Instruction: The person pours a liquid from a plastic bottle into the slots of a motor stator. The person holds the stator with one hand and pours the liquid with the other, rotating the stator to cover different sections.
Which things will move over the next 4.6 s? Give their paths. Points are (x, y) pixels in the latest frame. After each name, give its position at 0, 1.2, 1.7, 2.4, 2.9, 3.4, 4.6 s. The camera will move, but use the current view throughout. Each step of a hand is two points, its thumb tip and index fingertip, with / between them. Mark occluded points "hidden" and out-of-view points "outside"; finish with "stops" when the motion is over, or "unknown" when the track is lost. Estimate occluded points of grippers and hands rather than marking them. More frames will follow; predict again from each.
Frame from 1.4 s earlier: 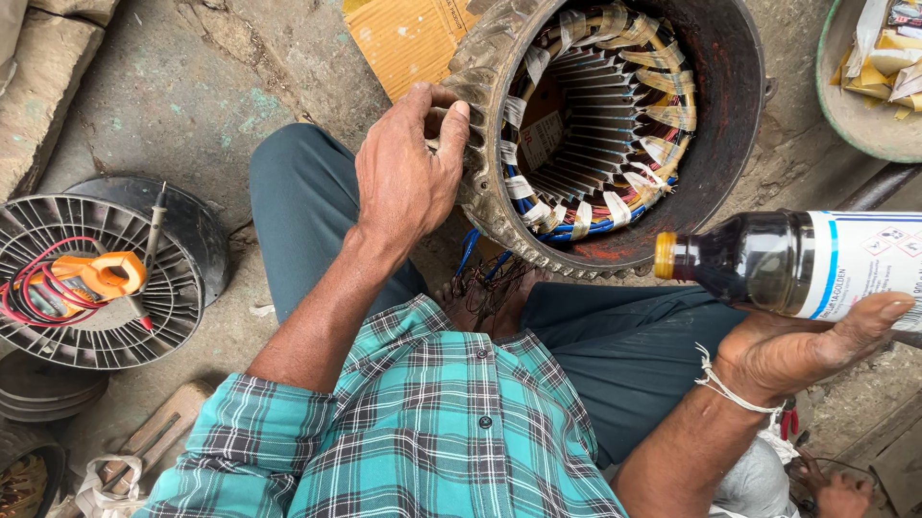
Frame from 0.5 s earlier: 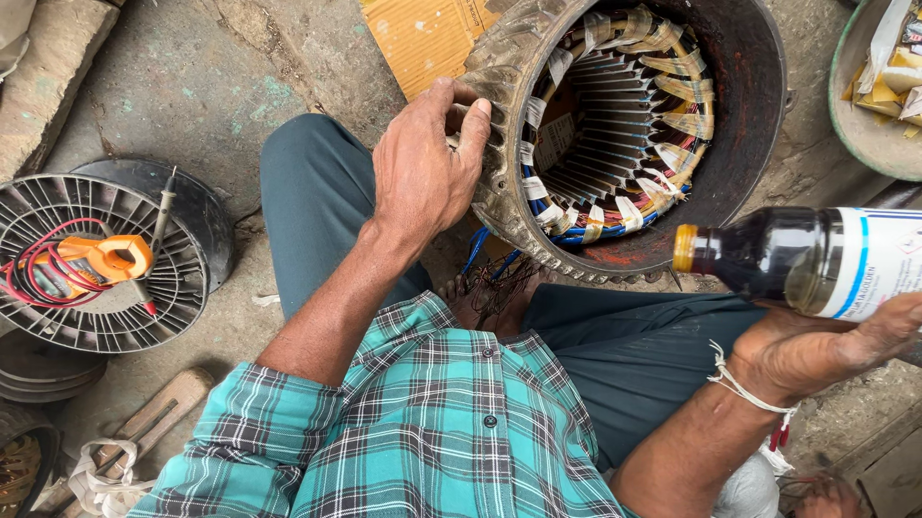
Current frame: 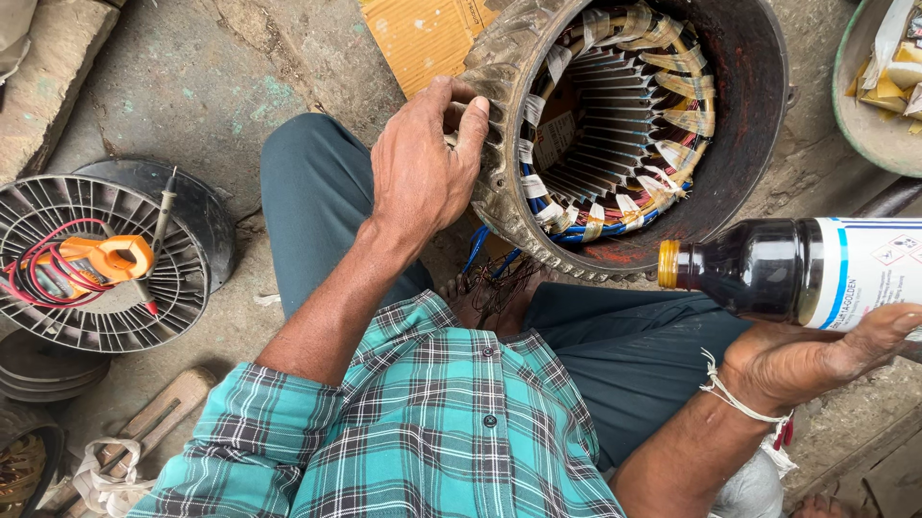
plastic bottle with white label: (833, 273) (771, 227) (764, 225) (775, 240) (770, 237) (765, 230) (796, 246)
right hand: (899, 327)/outside (850, 283)/(867, 223) (846, 276)/(863, 215) (856, 291)/(867, 226) (849, 289)/(868, 221) (842, 285)/(859, 219) (876, 306)/(896, 245)

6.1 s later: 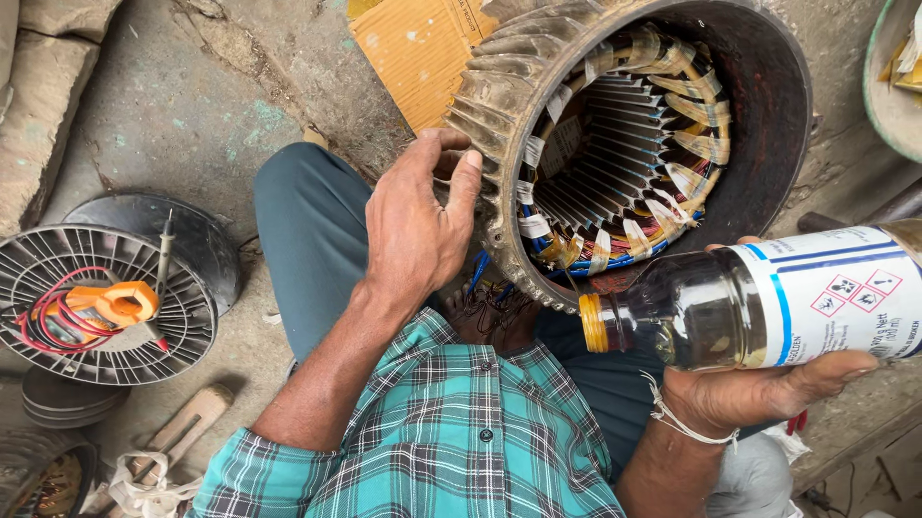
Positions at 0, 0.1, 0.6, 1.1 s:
plastic bottle with white label: (764, 304) (759, 303) (755, 288) (790, 209)
finned motor stator with taped windings: (627, 148) (622, 147) (617, 155) (721, 193)
left hand: (474, 160)/(463, 142) (472, 160)/(460, 146) (477, 162)/(467, 150) (528, 167)/(507, 150)
right hand: (866, 359)/(828, 262) (852, 357)/(828, 262) (802, 360)/(885, 301) (884, 214)/(801, 163)

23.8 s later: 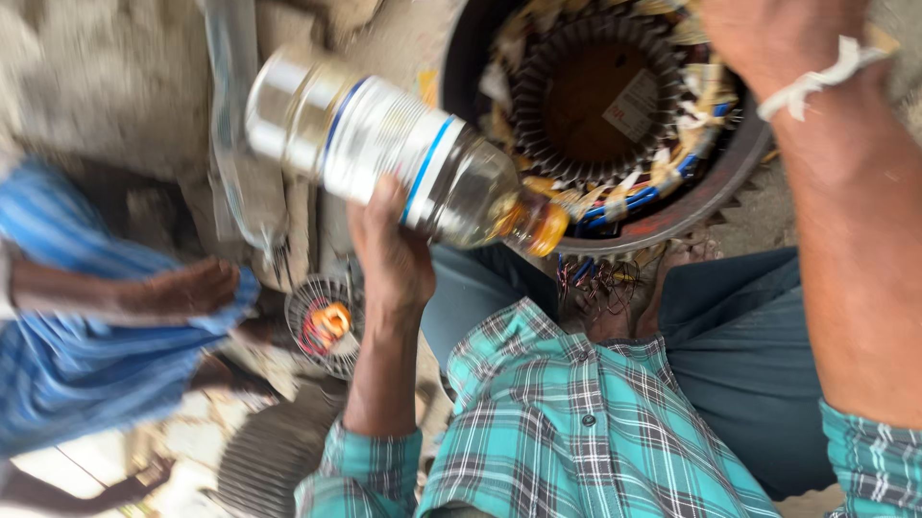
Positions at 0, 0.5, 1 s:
plastic bottle with white label: (389, 151) (412, 181) (595, 74)
finned motor stator with taped windings: (605, 101) (639, 83) (639, 83)
left hand: (386, 188)/(396, 146) (376, 174)/(439, 135) (362, 197)/(337, 176)
right hand: (656, 16)/(613, 25) (420, 171)/(435, 138) (672, 76)/(626, 38)

